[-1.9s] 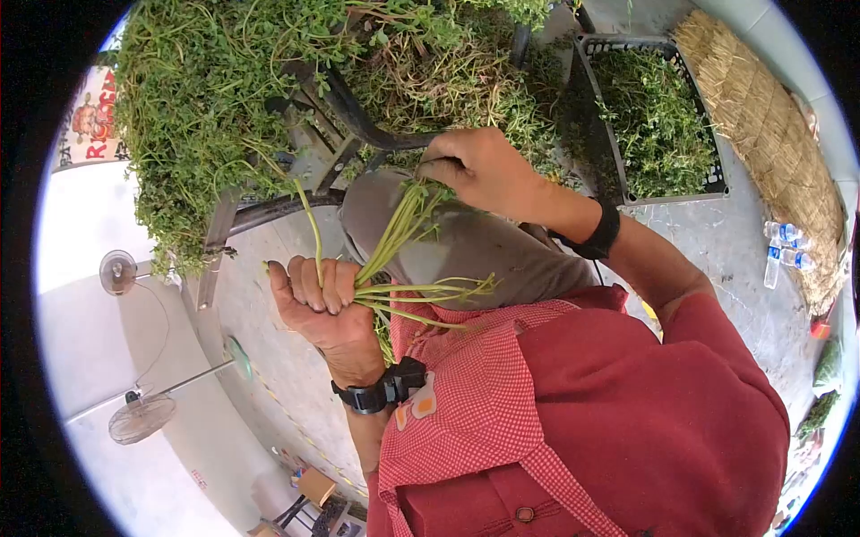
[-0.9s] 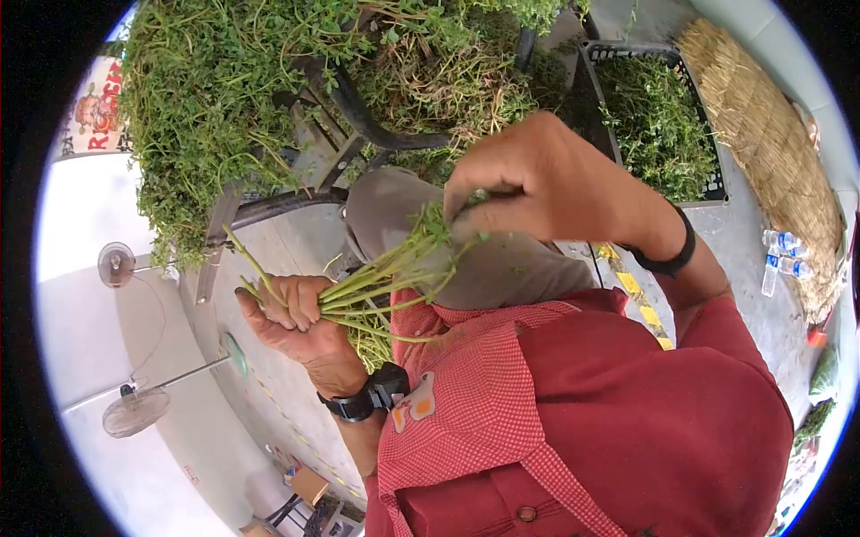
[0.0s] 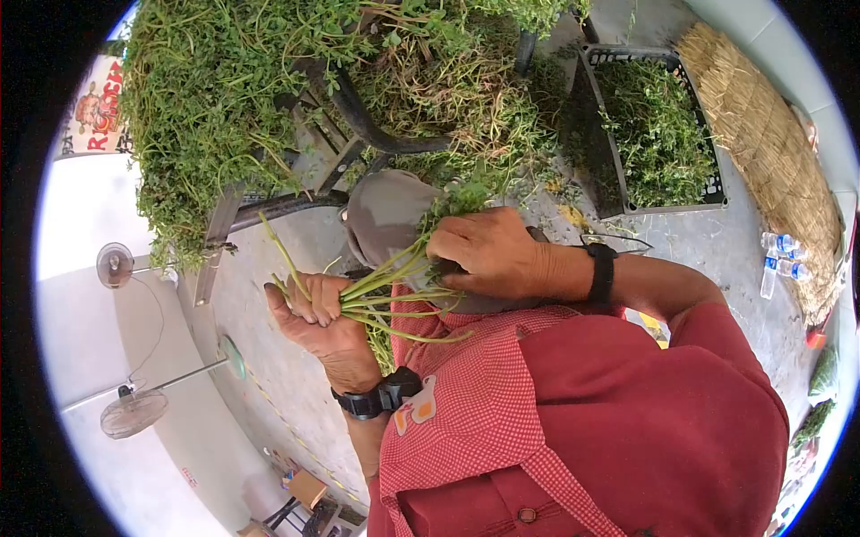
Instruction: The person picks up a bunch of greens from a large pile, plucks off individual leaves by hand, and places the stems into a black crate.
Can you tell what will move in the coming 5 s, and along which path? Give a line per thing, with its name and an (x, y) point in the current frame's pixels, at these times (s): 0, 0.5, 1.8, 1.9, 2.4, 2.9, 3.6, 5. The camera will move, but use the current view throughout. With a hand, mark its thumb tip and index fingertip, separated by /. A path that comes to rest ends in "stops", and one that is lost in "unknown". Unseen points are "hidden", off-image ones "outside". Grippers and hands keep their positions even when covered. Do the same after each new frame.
bunch of green vegetable stems: (376, 289) (385, 287) (378, 292) (389, 281) (397, 290) (344, 291) (366, 275) (369, 269)
left hand: (263, 286)/(295, 315) (267, 283)/(300, 314) (268, 286)/(307, 322) (274, 271)/(311, 310) (264, 277)/(305, 323) (241, 288)/(275, 321) (256, 262)/(285, 303) (254, 271)/(290, 305)
right hand: (446, 277)/(436, 255) (469, 167)/(471, 161) (454, 236)/(454, 228) (445, 207)/(453, 198) (609, 61)/(603, 36) (371, 338)/(390, 305) (439, 207)/(434, 192) (462, 150)/(453, 149)

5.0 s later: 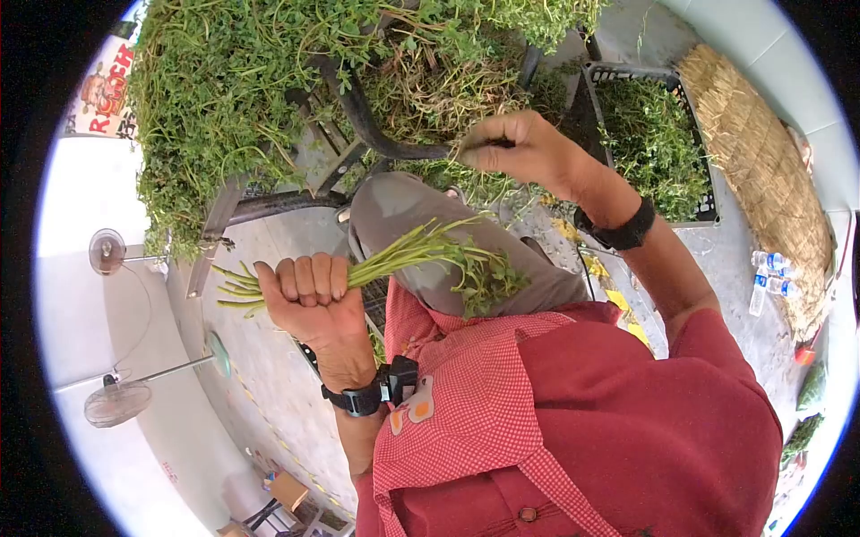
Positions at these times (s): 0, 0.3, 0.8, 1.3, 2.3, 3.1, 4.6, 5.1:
bunch of green vegetable stems: (372, 268) (372, 267) (372, 271) (368, 265) (367, 263) (357, 269) (346, 265) (373, 264)
left hand: (255, 263)/(291, 300) (253, 265)/(289, 304) (257, 264)/(296, 303) (249, 273)/(288, 308) (248, 273)/(284, 310) (252, 272)/(284, 308) (256, 278)/(287, 306) (278, 248)/(310, 288)
right hand: (472, 157)/(462, 155) (453, 237)/(450, 220) (431, 248)/(421, 240) (466, 216)/(456, 223) (465, 197)/(465, 216) (448, 252)/(462, 232) (432, 199)/(419, 210) (491, 196)/(488, 181)

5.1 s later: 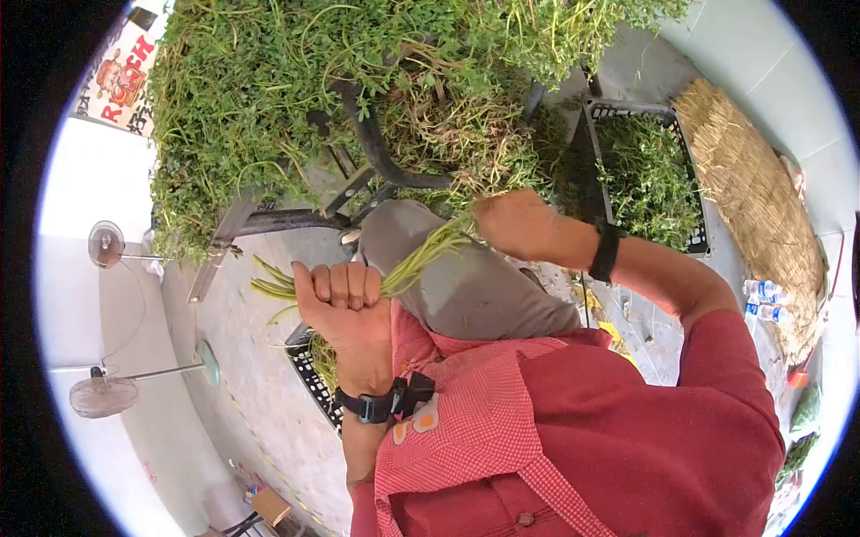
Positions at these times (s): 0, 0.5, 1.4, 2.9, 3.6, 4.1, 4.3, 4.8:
bunch of green vegetable stems: (383, 285) (383, 278) (329, 293) (370, 301) (357, 302) (364, 321) (363, 323) (362, 311)
left hand: (295, 262)/(323, 302) (285, 270)/(309, 304) (243, 284)/(268, 320) (266, 283)/(302, 325) (248, 289)/(282, 323) (245, 306)/(290, 339) (250, 309)/(299, 343) (246, 303)/(289, 333)
right hand: (494, 227)/(492, 213) (497, 229)/(494, 239) (623, 200)/(626, 200) (458, 279)/(456, 268) (531, 200)/(519, 210) (429, 293)/(416, 296) (425, 279)/(428, 284) (485, 202)/(482, 225)

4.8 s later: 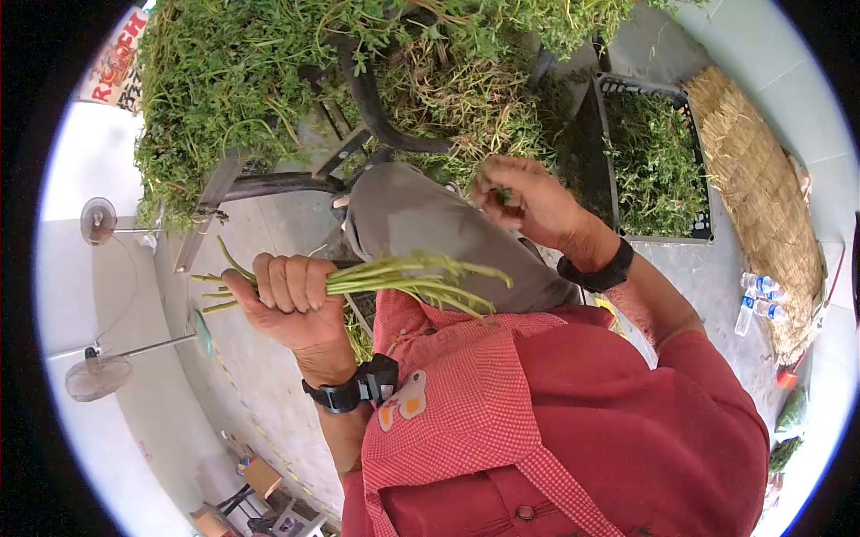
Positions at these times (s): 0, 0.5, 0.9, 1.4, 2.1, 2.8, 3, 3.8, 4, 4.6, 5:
bunch of green vegetable stems: (349, 279) (352, 274) (353, 270) (359, 263) (337, 263) (331, 266) (332, 269) (333, 266) (334, 268) (286, 296) (313, 265)
left hand: (223, 272)/(270, 304) (230, 266)/(272, 298) (234, 263)/(272, 295) (251, 254)/(284, 288) (248, 265)/(273, 294) (237, 264)/(269, 295) (240, 258)/(273, 295) (250, 257)/(277, 285) (253, 255)/(284, 287) (239, 259)/(265, 275) (328, 253)/(307, 261)
right hand: (489, 163)/(485, 188) (453, 247)/(433, 237) (456, 242)/(444, 259) (452, 252)/(444, 261) (489, 228)/(485, 255) (504, 272)/(500, 288) (472, 228)/(466, 239) (460, 248)/(458, 265) (447, 249)/(440, 266) (448, 316)/(453, 322) (399, 299)/(416, 299)

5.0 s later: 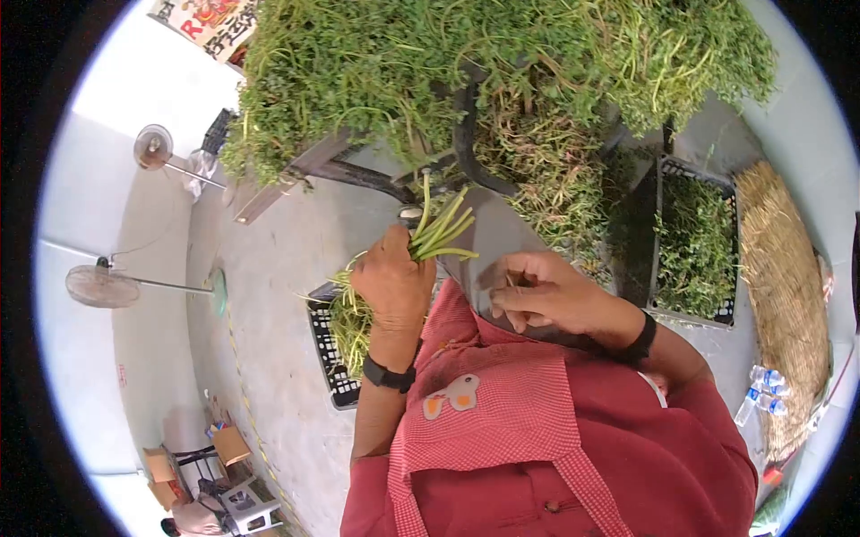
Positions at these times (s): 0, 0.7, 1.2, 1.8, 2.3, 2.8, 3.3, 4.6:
bunch of green vegetable stems: (407, 252) (423, 264) (338, 274) (416, 280) (428, 269) (438, 283) (431, 283) (433, 274)
left hand: (423, 247)/(404, 247) (443, 254)/(438, 247) (279, 226)/(306, 260) (307, 229)/(344, 270) (355, 210)/(381, 248) (366, 214)/(384, 261) (342, 222)/(369, 266) (357, 214)/(373, 252)
right hand: (495, 297)/(504, 302) (521, 288)/(521, 298) (535, 256)/(530, 267) (513, 268)/(509, 298) (505, 269)/(502, 275) (530, 245)/(529, 261) (524, 270)/(516, 275) (579, 295)/(573, 304)

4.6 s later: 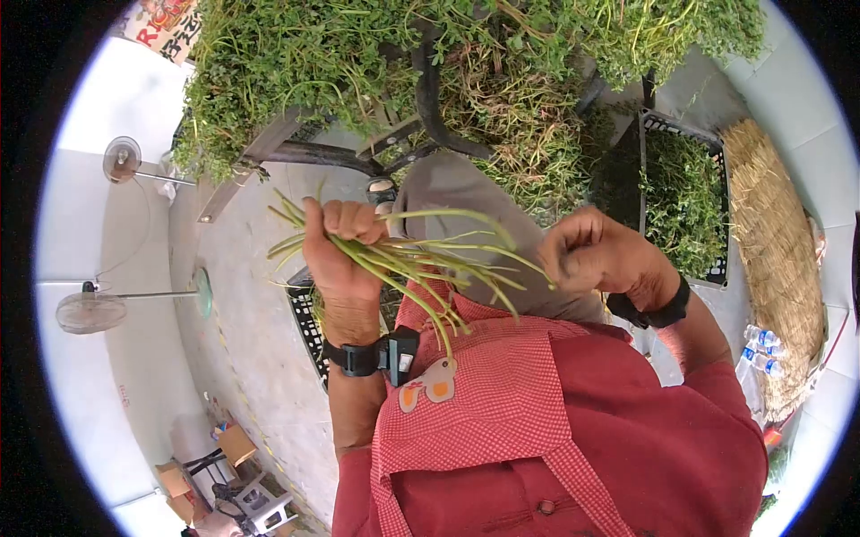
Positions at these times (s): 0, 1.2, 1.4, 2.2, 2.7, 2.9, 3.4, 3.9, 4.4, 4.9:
bunch of green vegetable stems: (390, 258) (422, 256) (427, 259) (398, 250) (394, 247) (392, 248) (367, 234) (376, 238) (293, 280) (240, 349)
left hand: (305, 199)/(326, 239) (361, 197)/(407, 209) (359, 192)/(397, 217) (311, 201)/(333, 233) (314, 206)/(333, 233) (328, 213)/(339, 232) (314, 235)/(325, 242) (326, 227)/(340, 237) (239, 260)/(262, 270) (220, 317)/(228, 317)
right hand: (560, 269)/(555, 279) (464, 195)/(468, 218) (462, 222)/(470, 239) (528, 188)/(518, 225) (512, 209)/(519, 246) (498, 234)/(510, 261) (472, 248)/(466, 265) (454, 257)/(461, 276) (473, 256)/(477, 274) (470, 255)/(476, 283)

